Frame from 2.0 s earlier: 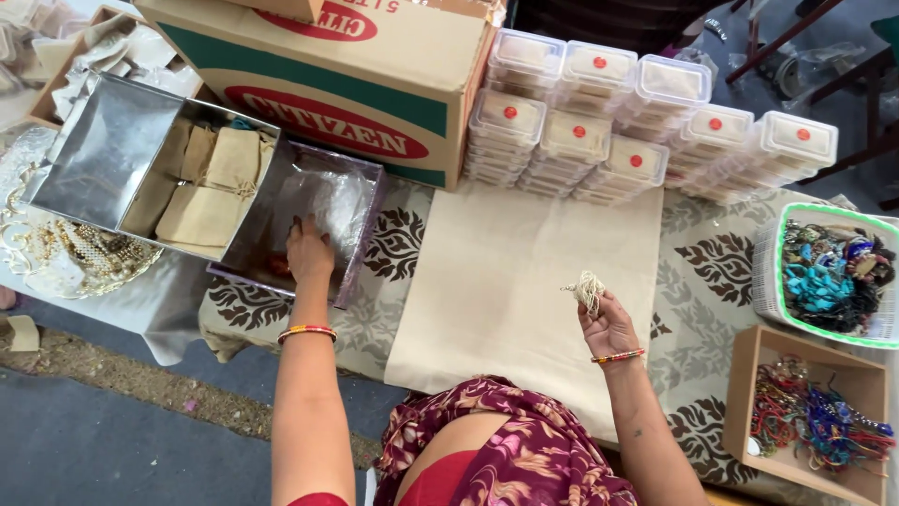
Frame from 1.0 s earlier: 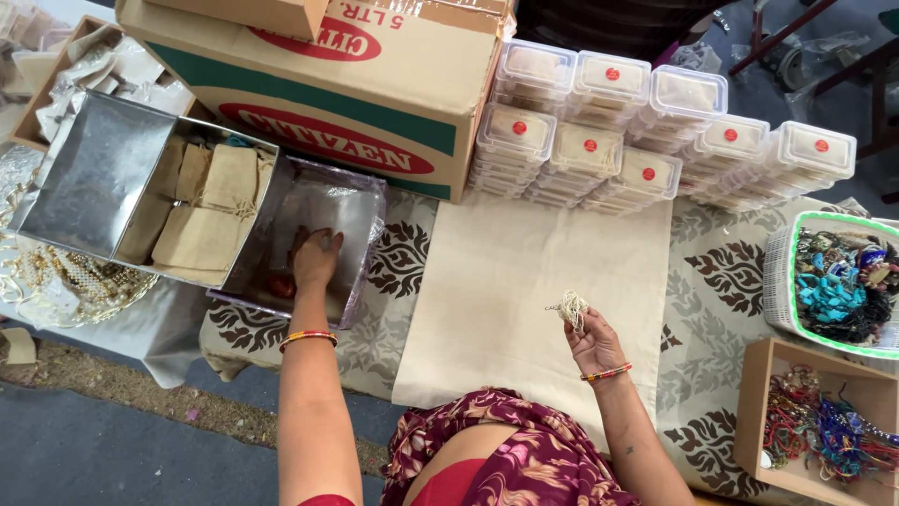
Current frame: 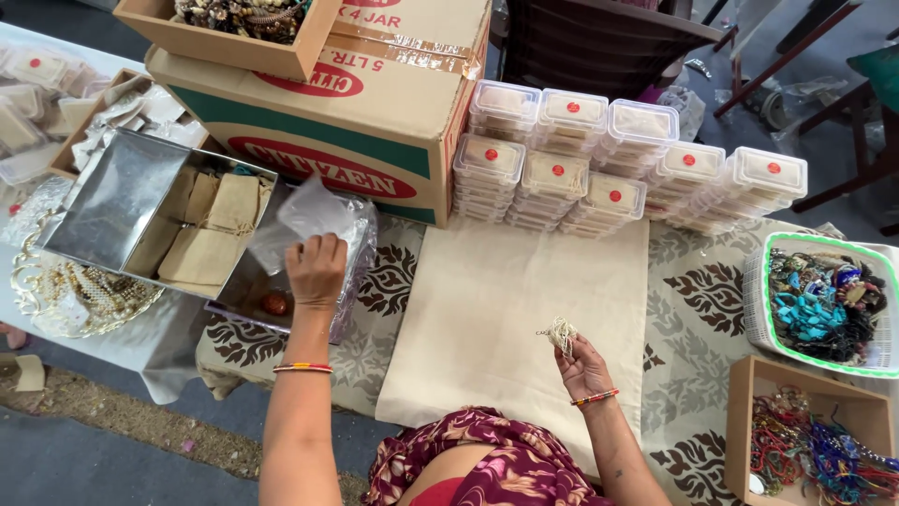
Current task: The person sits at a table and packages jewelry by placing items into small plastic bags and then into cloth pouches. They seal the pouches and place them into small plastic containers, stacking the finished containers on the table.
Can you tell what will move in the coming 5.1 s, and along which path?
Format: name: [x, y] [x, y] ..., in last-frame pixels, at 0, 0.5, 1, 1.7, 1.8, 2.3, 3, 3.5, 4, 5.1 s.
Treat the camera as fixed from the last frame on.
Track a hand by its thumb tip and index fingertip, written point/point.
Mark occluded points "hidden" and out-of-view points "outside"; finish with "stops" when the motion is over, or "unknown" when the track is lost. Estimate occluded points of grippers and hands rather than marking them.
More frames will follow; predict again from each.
white bead necklace: [560, 335] [557, 341] [552, 343] [539, 348] [537, 355] [549, 324] hidden hidden [524, 313] [538, 311]
small clear plastic bag: [315, 214] [396, 231] [544, 322] [544, 324] [545, 314] [542, 321] [547, 319] [550, 317] [539, 303] [551, 297]
left hand: [336, 241]/[334, 243] [413, 256]/[413, 232] [546, 324]/[547, 319] [537, 305]/[534, 302] [531, 305]/[532, 303] [540, 329]/[550, 309] [540, 331]/[559, 317] [539, 326]/[554, 312] [520, 302]/[525, 293] [534, 300]/[537, 293]
right hand: [573, 338]/[567, 328] [570, 342]/[563, 332] [556, 353]/[557, 321] [547, 356]/[543, 342] [546, 362]/[542, 346] [561, 343]/[554, 334] [544, 338]/[546, 331] [546, 340]/[545, 337] [568, 318]/[562, 314] [585, 325]/[582, 320]

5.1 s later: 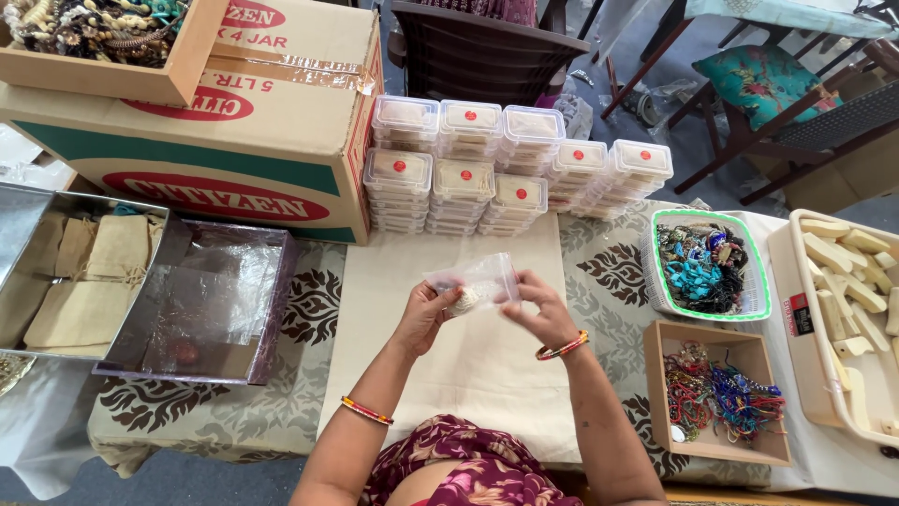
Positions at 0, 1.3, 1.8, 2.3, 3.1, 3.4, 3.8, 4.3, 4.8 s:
white bead necklace: [462, 299] [465, 316] [459, 320] [467, 315] [471, 321] [470, 322] [472, 317] [473, 311] [483, 313]
small clear plastic bag: [472, 284] [469, 313] [466, 314] [469, 314] [479, 307] [473, 312] [465, 306] [474, 311] [483, 313]
left hand: [457, 290]/[459, 283] [454, 300]/[457, 297] [451, 309]/[451, 305] [447, 303]/[455, 305] [475, 322]/[475, 306] [474, 315]/[474, 305] [463, 306]/[469, 292] [354, 278]/[343, 263] [154, 249]/[121, 233]
right hand: [505, 304]/[503, 300] [489, 304]/[490, 301] [486, 308]/[485, 300] [504, 304]/[494, 305] [478, 295]/[478, 290] [483, 307]/[475, 295] [480, 323]/[469, 298] [478, 310]/[476, 306] [494, 306]/[484, 311]

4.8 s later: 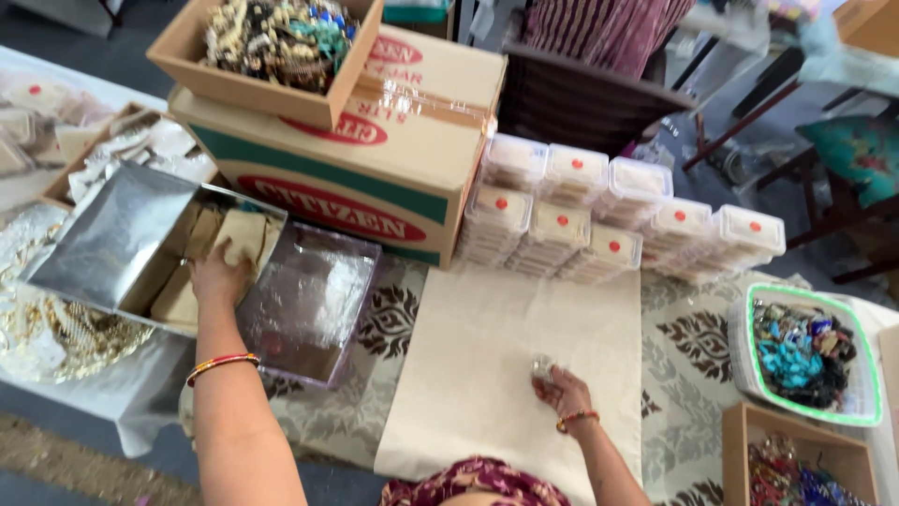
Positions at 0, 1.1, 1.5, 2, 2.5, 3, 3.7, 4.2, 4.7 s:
small clear plastic bag: [542, 370] [532, 372] [532, 375] [531, 384] [531, 393] [531, 399] [523, 397] [553, 375] [548, 365]
beige cloth drawstring pouch: hidden [155, 190] [356, 222] [520, 372] [530, 355] [535, 374] [537, 373] [544, 360] [526, 346]
left hand: [248, 257]/[224, 238] [170, 225]/[158, 229] [353, 247]/[346, 244] [515, 385]/[521, 363] [520, 365]/[518, 354] [529, 366]/[529, 354] [530, 363]/[535, 361] [536, 370]/[556, 355] [536, 366]/[550, 358]
right hand: [555, 365]/[543, 368] [546, 372]/[535, 373] [543, 373]/[532, 375] [529, 410]/[520, 393] [542, 398]/[535, 384] [542, 400]/[534, 386] [541, 403]/[535, 391] [568, 383]/[567, 373] [549, 378]/[547, 366]

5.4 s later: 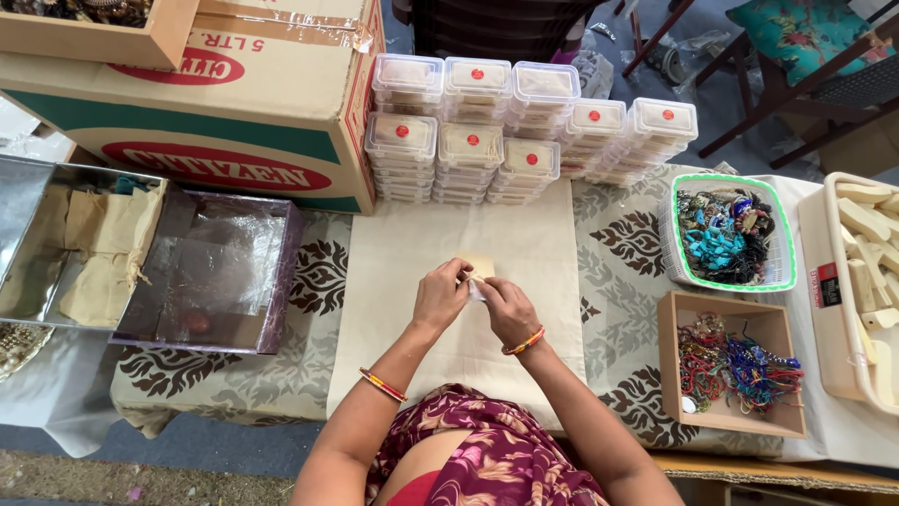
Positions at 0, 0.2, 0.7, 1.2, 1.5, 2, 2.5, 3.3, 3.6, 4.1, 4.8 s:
left hand: [464, 280]/[467, 270] [470, 285]/[468, 276] [452, 301]/[448, 297] [450, 304]/[449, 298] [451, 304]/[448, 299] [456, 304]/[452, 298] [456, 310]/[454, 299] [438, 305]/[435, 302] [437, 291]/[430, 291] [475, 285]/[480, 268] [463, 267]/[457, 259]
right hand: [486, 297]/[481, 283] [483, 297]/[478, 283] [471, 316]/[462, 296] [469, 314]/[468, 304] [466, 309]/[471, 298] [474, 301]/[471, 287] [489, 316]/[491, 294] [509, 302]/[510, 301] [501, 304]/[499, 288] [479, 289]/[475, 274] [685, 495]/[685, 491]

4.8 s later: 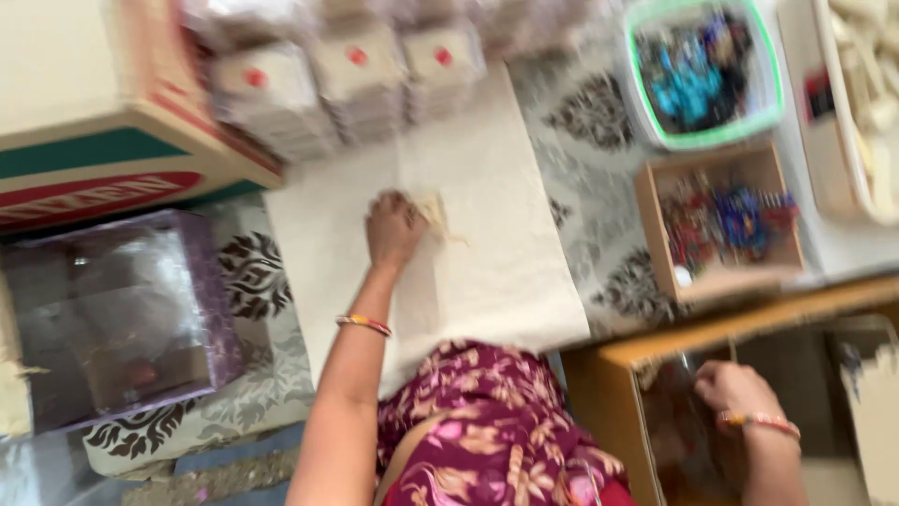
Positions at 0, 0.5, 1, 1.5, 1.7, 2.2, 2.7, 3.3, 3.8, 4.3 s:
beige cloth drawstring pouch: [427, 214] [444, 211] [445, 210] [425, 218] [440, 231] [432, 241] [422, 254] stops
clear plastic container with red sticker: hidden hidden hidden [716, 352] [561, 255] [417, 238] [399, 217] [403, 229] [402, 235] [402, 227]
left hand: [421, 218]/[412, 210] [424, 219]/[414, 210] [422, 221]/[409, 213] [414, 223]/[399, 209] [433, 240]/[419, 210] [423, 250]/[387, 193] [393, 217]/[359, 205] [389, 220]/[384, 215] [398, 219]/[395, 221] [403, 245]/[376, 215]
right hand: [696, 383]/[696, 378] [653, 441]/[655, 442] [632, 452]/[635, 442] [699, 394]/[703, 333] [568, 303]/[572, 243] [440, 261]/[428, 212] [419, 235]/[417, 203] [431, 233]/[429, 213] [416, 247]/[412, 227] [436, 181]/[439, 172]

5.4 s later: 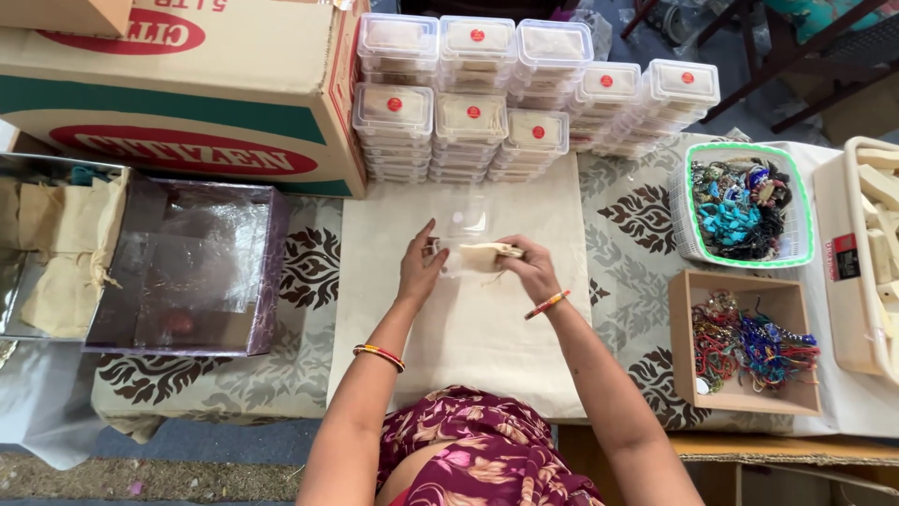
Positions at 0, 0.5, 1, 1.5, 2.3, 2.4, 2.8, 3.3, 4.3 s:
beige cloth drawstring pouch: [482, 256] [465, 267] [470, 270] [471, 265] [468, 265] [468, 263] [468, 260] [467, 265] [465, 277]
clear plastic container with red sticker: [461, 250] [463, 263] [469, 266] [472, 265] [467, 259] [467, 259] [467, 253] [461, 262] [457, 271]
left hand: [445, 251]/[433, 223] [448, 271]/[445, 251] [466, 286]/[468, 264] [462, 279]/[466, 262] [458, 280]/[468, 268] [463, 278]/[469, 268] [461, 277]/[465, 269] [467, 277]/[468, 255] [462, 283]/[464, 274]
right hand: [502, 257]/[497, 245] [474, 265]/[479, 253] [469, 307]/[480, 296] [478, 294]/[483, 292] [483, 259]/[484, 255] [477, 268]/[477, 262] [478, 268]/[482, 266] [475, 275]/[480, 264] [500, 278]/[499, 267]

